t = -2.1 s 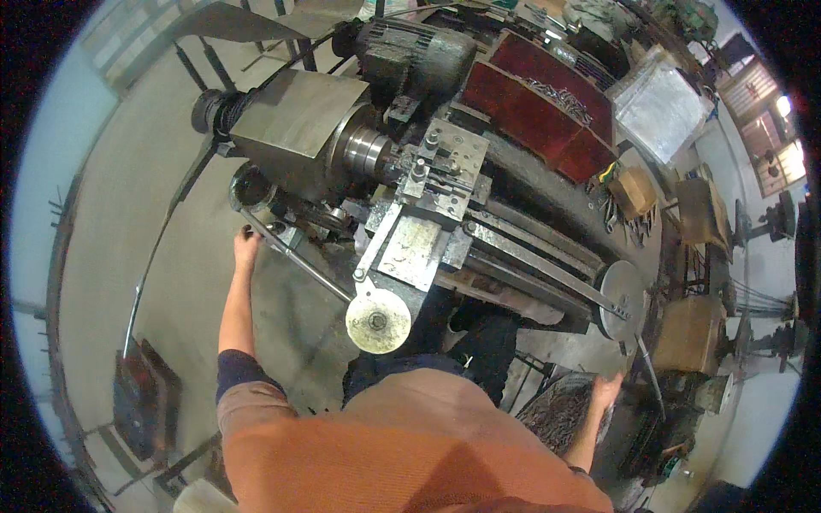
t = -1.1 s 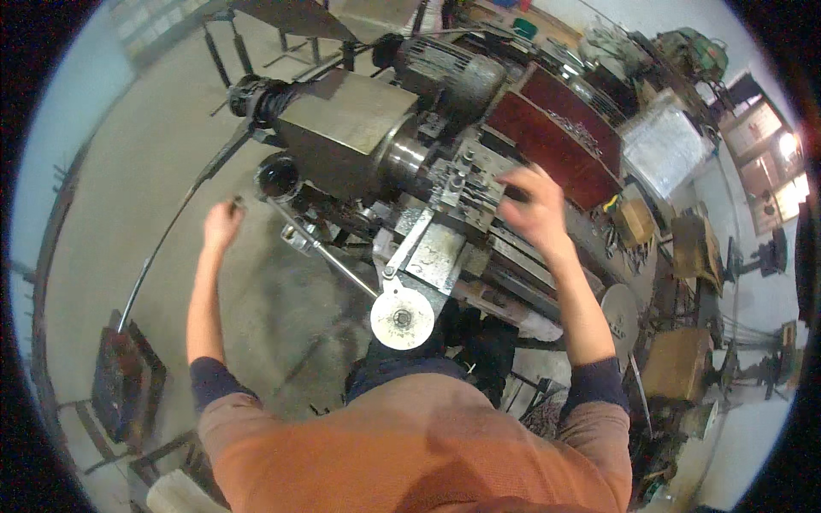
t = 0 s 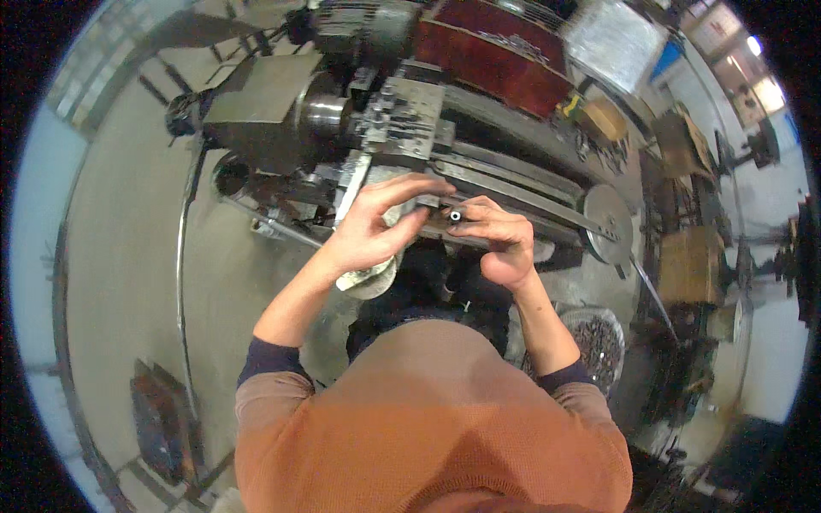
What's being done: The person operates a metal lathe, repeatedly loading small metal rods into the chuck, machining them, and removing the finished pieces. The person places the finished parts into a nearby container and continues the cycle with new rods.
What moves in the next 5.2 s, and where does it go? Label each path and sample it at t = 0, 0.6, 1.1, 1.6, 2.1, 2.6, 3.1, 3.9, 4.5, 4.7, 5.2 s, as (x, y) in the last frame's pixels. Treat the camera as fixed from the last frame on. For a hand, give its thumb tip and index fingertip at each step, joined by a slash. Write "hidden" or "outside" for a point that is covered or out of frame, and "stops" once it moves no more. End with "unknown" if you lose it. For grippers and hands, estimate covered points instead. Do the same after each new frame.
small metal rod: (455, 215) (477, 221) (481, 215) (484, 216) (488, 215) (484, 205) (533, 37) hidden hidden hidden hidden
left hand: (416, 212)/(437, 191) (470, 230)/(481, 217) (473, 221)/(482, 211) (486, 215)/(489, 212) (482, 211)/(485, 206) (475, 199)/(478, 193) (316, 195)/(319, 191) (295, 203)/(291, 190) (289, 197)/(285, 189) (292, 196)/(285, 188) (300, 199)/(296, 187)
right hand: (471, 258)/(453, 227) (498, 272)/(475, 235) (492, 255)/(480, 228) (483, 257)/(480, 230) (493, 260)/(484, 227) (492, 247)/(482, 212) (525, 74)/(524, 43) (582, 340)/(585, 330) (576, 340)/(580, 331) (577, 334)/(583, 329) (582, 326)/(588, 307)

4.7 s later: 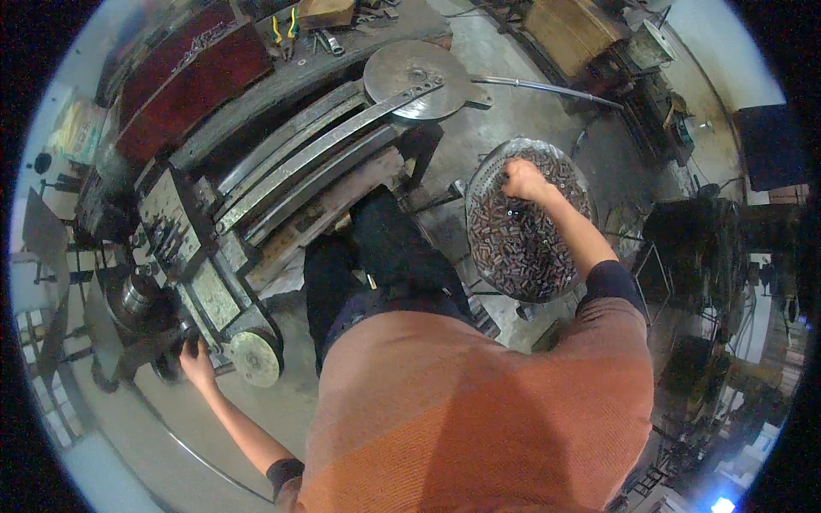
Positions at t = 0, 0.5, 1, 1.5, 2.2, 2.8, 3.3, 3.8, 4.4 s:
long steel collet lever: (177, 439) (177, 439) (177, 439) (177, 439) (182, 444) (183, 465) (168, 455) (170, 462) (170, 462)
steel tool carriage: (173, 236) (173, 236) (173, 236) (173, 236) (173, 236) (173, 236) (173, 236) (173, 236) (229, 184)
small metal rod: hidden (484, 160) (236, 245) (188, 303) (158, 269) (154, 266) (158, 268) hidden hidden
left hand: (198, 340)/(190, 339) (195, 348)/(187, 341) (239, 265)/(243, 268) (187, 311)/(195, 309) (206, 466)/(199, 467) (200, 480)/(199, 478) (182, 465)/(182, 464) (196, 401)/(194, 401) (215, 385)/(207, 384)
right hand: (507, 187)/(508, 177) (493, 188)/(483, 166) (296, 268)/(249, 260) (225, 301)/(201, 309) (164, 263)/(159, 259) (156, 265)/(153, 261) (161, 263)/(156, 260) (191, 227)/(164, 224) (503, 82)/(499, 67)

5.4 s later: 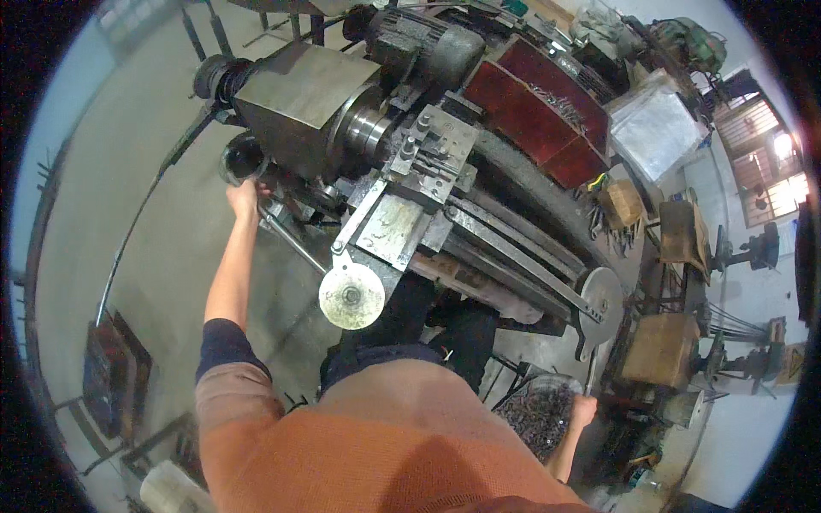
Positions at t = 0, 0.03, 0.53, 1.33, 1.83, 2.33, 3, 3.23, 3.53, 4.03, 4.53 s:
long steel collet lever: (149, 195) (149, 195) (149, 195) (149, 195) (149, 195) (149, 195) (149, 195) (149, 195) (149, 195) (147, 180) (159, 222)
cross-slide lever with pale disc: (300, 249) (300, 248) (296, 243) (273, 283) (268, 285) (276, 283) stops
carriage lever with grey disc: (594, 357) (594, 356) (605, 354) (596, 361) (616, 347) (623, 355) stops
steel tool carriage: (426, 163) (426, 162) (422, 164) (417, 183) stops
left hand: (253, 180)/(252, 177) (252, 180)/(252, 177) (244, 173)/(249, 178) (199, 261)/(204, 262) (183, 247)/(174, 243) (261, 205)/(253, 200) (314, 198)/(325, 178) (355, 191)/(377, 172) (311, 201)/(308, 197) (142, 188)/(136, 176) (141, 247)/(143, 263)
right hand: (578, 393)/(583, 402) (578, 393)/(583, 402) (602, 378)/(611, 383) (579, 396)/(584, 405) (621, 366)/(626, 369) (580, 384)/(594, 378) (591, 317)/(596, 301) (586, 324)/(590, 311) (585, 326)/(590, 312) (474, 153)/(460, 130) (387, 133)/(389, 128)

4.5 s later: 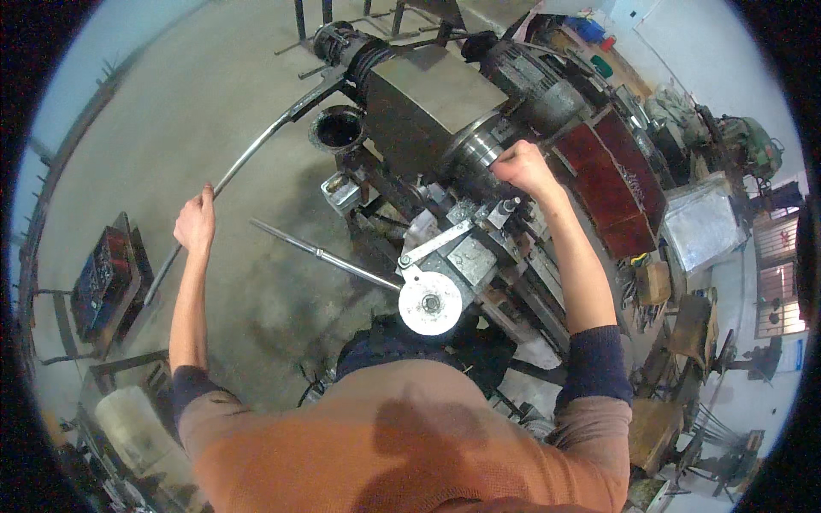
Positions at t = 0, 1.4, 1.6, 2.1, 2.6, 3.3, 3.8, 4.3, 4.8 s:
long steel collet lever: (237, 167) (274, 165) (269, 156) (238, 141) (237, 134) stops
carriage lever with grey disc: (617, 420) (617, 420) (617, 420) hidden hidden (626, 400) (602, 418) (589, 417) (598, 418)
left hand: (210, 185)/(203, 200) (400, 148)/(394, 145) (255, 154)/(246, 150) (202, 170)/(198, 173) (268, 128)/(270, 110) (297, 185)/(296, 174) (246, 225)/(255, 219) (252, 209)/(256, 200) (282, 199)/(285, 202)
right hand: (500, 171)/(499, 165) (515, 188)/(509, 175) (500, 182)/(494, 171) (499, 182)/(504, 177) (557, 189)/(552, 167) (620, 402)/(627, 397) (591, 439)/(594, 441) (566, 443)/(570, 447) (586, 437)/(590, 445)

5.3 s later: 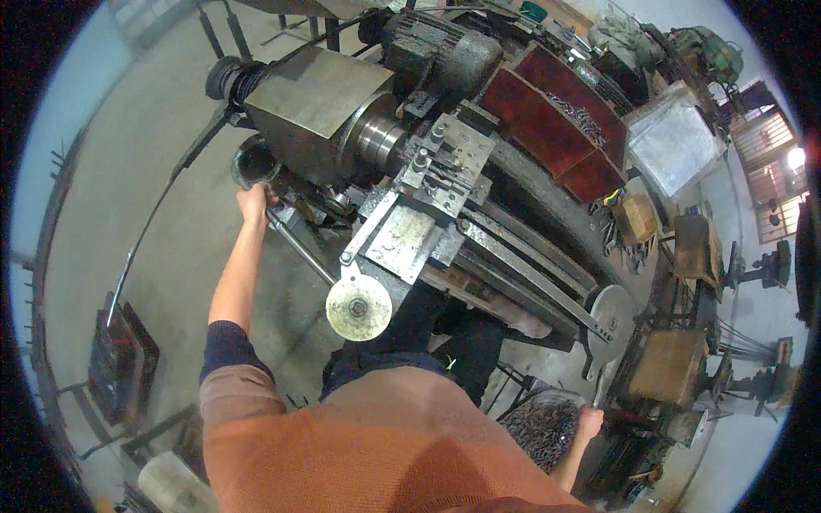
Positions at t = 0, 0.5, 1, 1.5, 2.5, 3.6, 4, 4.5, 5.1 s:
long steel collet lever: (159, 201) (159, 201) (159, 201) (159, 201) (192, 205) (190, 183) (189, 179) (186, 180) (182, 183)
carriage lever with grey disc: (600, 376) (620, 363) (628, 367) stops
left hand: (264, 186)/(265, 187) (264, 187)/(267, 195) (264, 211)/(254, 208) (281, 220)/(277, 211) (187, 247)/(178, 261) (188, 211)/(192, 206) (190, 202)/(188, 202) stops
right hand: (588, 408)/(592, 414) (625, 381)/(629, 385) (578, 393)/(596, 389) (590, 383)/(598, 374) (387, 160)/(397, 150) (578, 417)/(584, 408) (545, 413)/(552, 411) (553, 410)/(559, 409) (543, 411)/(550, 405)

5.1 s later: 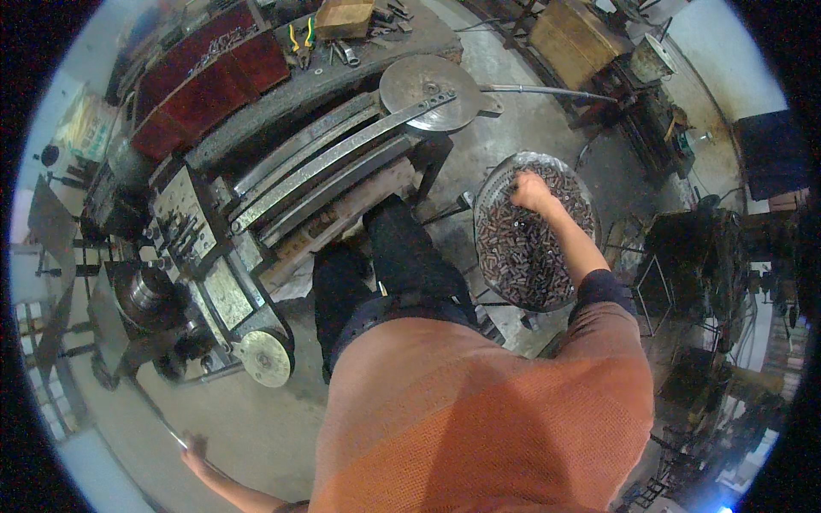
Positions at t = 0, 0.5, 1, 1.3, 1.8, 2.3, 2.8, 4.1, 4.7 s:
long steel collet lever: (169, 431) (163, 419) (165, 458) (165, 458) (165, 458) (186, 454) (172, 462) stops
carriage lever with grey disc: (504, 88) (504, 88) (504, 88) (504, 88) (504, 88) hidden hidden (517, 90) (504, 123)
steel tool carriage: (190, 232) (190, 232) (190, 232) (190, 232) (190, 232) (190, 232) (190, 232) (209, 217) (199, 224)
small metal rod: hidden (493, 167) (249, 249) (219, 283) (167, 264) (166, 267) (165, 261) hidden hidden
left hand: (187, 432)/(188, 432) (179, 431)/(167, 427) (248, 262)/(251, 270) (218, 282)/(226, 289) (161, 439)/(150, 432) (223, 459)/(221, 464) (193, 482)/(194, 482) (179, 384)/(187, 384) (187, 365)/(189, 364)
right hand: (516, 199)/(516, 187) (503, 191)/(494, 168) (304, 275)/(259, 265) (257, 293)/(229, 291) (177, 261)/(171, 255) (174, 264)/(167, 259) (171, 264)/(167, 257) (537, 102)/(540, 94) (535, 150)/(544, 146)

